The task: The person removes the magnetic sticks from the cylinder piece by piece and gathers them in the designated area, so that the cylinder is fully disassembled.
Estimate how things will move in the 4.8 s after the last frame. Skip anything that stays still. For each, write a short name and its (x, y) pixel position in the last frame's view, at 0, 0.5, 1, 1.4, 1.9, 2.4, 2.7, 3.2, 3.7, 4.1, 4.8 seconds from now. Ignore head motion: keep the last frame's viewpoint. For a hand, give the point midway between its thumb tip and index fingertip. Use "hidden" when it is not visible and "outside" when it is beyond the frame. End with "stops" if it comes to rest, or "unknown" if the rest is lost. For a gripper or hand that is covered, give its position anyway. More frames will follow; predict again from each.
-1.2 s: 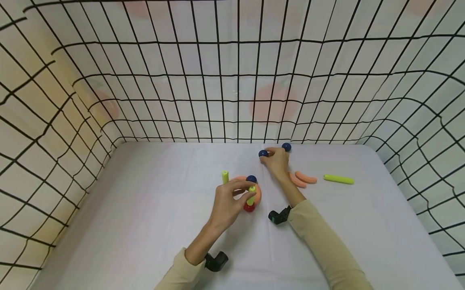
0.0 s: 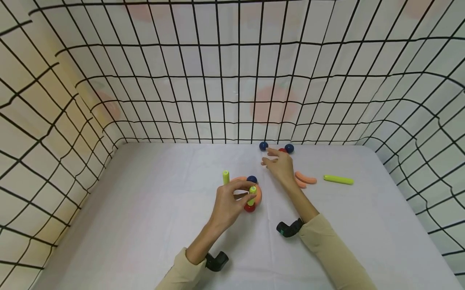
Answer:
lime green straight stick: (251, 196) (252, 197) (253, 196) (256, 197) (256, 197) (258, 197) (259, 197) (262, 198) (273, 191) (327, 172) (337, 184)
left hand: (259, 190) (258, 192) (258, 198) (256, 202) stops
right hand: (268, 153) (260, 175) (256, 192) (261, 193) (261, 195) (262, 197) (263, 198) (267, 200) (282, 193) (336, 173) (347, 187)

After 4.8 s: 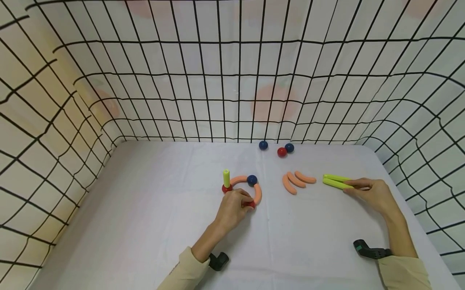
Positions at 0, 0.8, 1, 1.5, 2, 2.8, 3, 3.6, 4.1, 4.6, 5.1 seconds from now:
lime green straight stick: (227, 179) (227, 179) (227, 179) (227, 180) (234, 190) (242, 195) (248, 196) (252, 200) (302, 182) (338, 184) (339, 188)
red ball: (227, 189) (227, 189) (227, 189) (227, 191) (233, 200) (234, 199) (235, 199) (236, 201) stops
red ball: (250, 205) (249, 205) (249, 205) (251, 205) (262, 201) stops
peach curved stick: hidden (234, 204) (234, 204) (235, 205) (247, 210) stops
left hand: (256, 203) (227, 196) (225, 189) (230, 189) (235, 199) (240, 200) stops
right hand: (347, 186) (306, 181) (272, 193) (251, 204) (263, 201) (244, 195) (248, 198) (251, 200) (300, 182) (336, 183) (338, 186)

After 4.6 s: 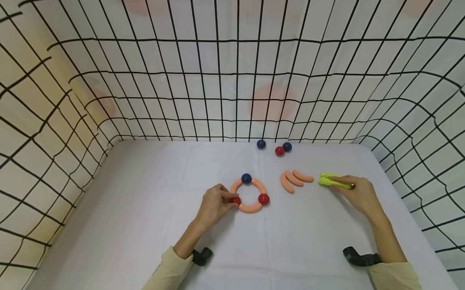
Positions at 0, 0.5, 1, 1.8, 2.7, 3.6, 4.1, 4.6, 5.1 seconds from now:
red ball: (236, 201) (236, 201) (236, 200) (238, 205) (238, 204) (234, 202) (233, 203) (230, 198) (230, 194)
red ball: (264, 199) (264, 199) (264, 199) (265, 199) (264, 205) (265, 202) (265, 200) (262, 203) (248, 223)
dark blue ball: (246, 179) (246, 179) (246, 179) (245, 181) (245, 180) (246, 181) (247, 182) (248, 181) (258, 195)
peach curved stick: (235, 184) (235, 184) (235, 184) (236, 187) (236, 188) (235, 186) (236, 187) (236, 185) (244, 189)
peach curved stick: (259, 185) (259, 185) (259, 185) (259, 186) (258, 185) (259, 184) (256, 184) (259, 187) (259, 202)
peach curved stick: (251, 209) (251, 209) (251, 209) (253, 211) (252, 211) (253, 211) (251, 213) (248, 213) (232, 216)
left hand: (240, 200) (240, 200) (241, 200) (243, 204) (244, 204) (239, 202) (239, 203) (236, 199) (233, 193)
right hand: (333, 182) (336, 185) (335, 185) (276, 190) (249, 210) (251, 210) (252, 200) (256, 203) (248, 213)

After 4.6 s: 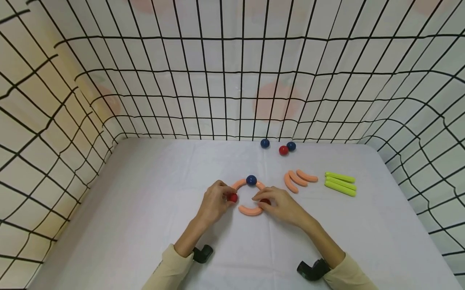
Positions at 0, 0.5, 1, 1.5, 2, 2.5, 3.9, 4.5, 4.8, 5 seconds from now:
red ball: (232, 197) (233, 192) (233, 191) (231, 192) (236, 190) (238, 183) (263, 152) (257, 150) (253, 148) (253, 148)
red ball: (265, 202) (250, 222) (246, 226) (246, 226) (246, 226) (246, 226) (238, 223) (233, 219) stops
dark blue ball: (251, 180) (261, 195) (262, 204) stops
peach curved stick: (239, 184) (247, 189) (247, 190) (250, 191) (251, 193) (252, 194) (253, 192) stops
peach curved stick: (262, 186) (261, 202) (261, 220) (261, 220) (261, 220) (261, 220) (254, 221) (249, 222) stops
peach curved stick: (251, 212) (235, 215) (233, 217) (233, 217) (233, 217) (233, 217) (229, 202) (228, 198) stops
left hand: (238, 198) (236, 192) (239, 191) (237, 191) (239, 186) (239, 187) (244, 224) (237, 219) stops
right hand: (259, 202) (251, 212) (249, 188) (252, 190) (244, 187) (243, 184) (265, 151) (262, 148) stops

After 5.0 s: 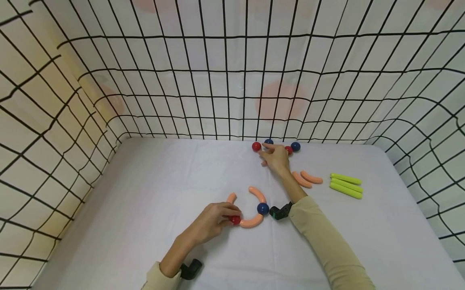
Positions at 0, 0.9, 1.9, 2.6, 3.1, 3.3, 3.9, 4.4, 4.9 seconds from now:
red ball: (235, 220) (238, 223) (244, 228) (240, 224) stops
peach curved stick: (258, 193) (253, 191) (247, 192) (249, 191) (251, 191) (249, 191) (249, 191) (242, 186) (230, 178)
peach curved stick: (231, 199) (229, 202) hidden (227, 203) (227, 210) stops
left hand: (240, 219) (243, 224) (250, 228) (245, 224) (251, 202) (250, 193) (250, 188) (243, 184) (231, 177)
right hand: (264, 148) (264, 183) (262, 199) stops

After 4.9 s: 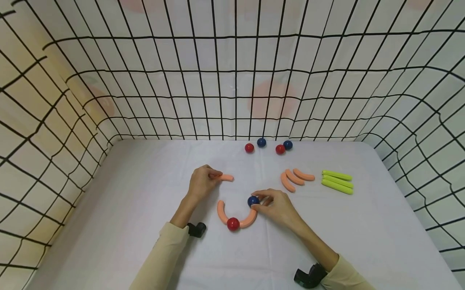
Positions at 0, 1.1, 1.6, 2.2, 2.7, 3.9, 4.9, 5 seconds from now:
red ball: (233, 224) (234, 223) (229, 215) (225, 211) (226, 210) (227, 209) stops
dark blue ball: (253, 201) (254, 201) (256, 203) (254, 217) (252, 227) (252, 230) (246, 233) (246, 233)
peach curved stick: (249, 220) (250, 219) (246, 218) (238, 224) (235, 227) stops
peach curved stick: (221, 213) (223, 213) (225, 197) (230, 195) (236, 198) (242, 174) (230, 171) (230, 171)
left hand: (225, 177) (238, 219) (233, 215) (230, 210) (233, 209) (233, 210) (234, 205) (234, 204)
right hand: (256, 201) (256, 199) (258, 201) (255, 215) (243, 193) (249, 173) (240, 171) (241, 172)

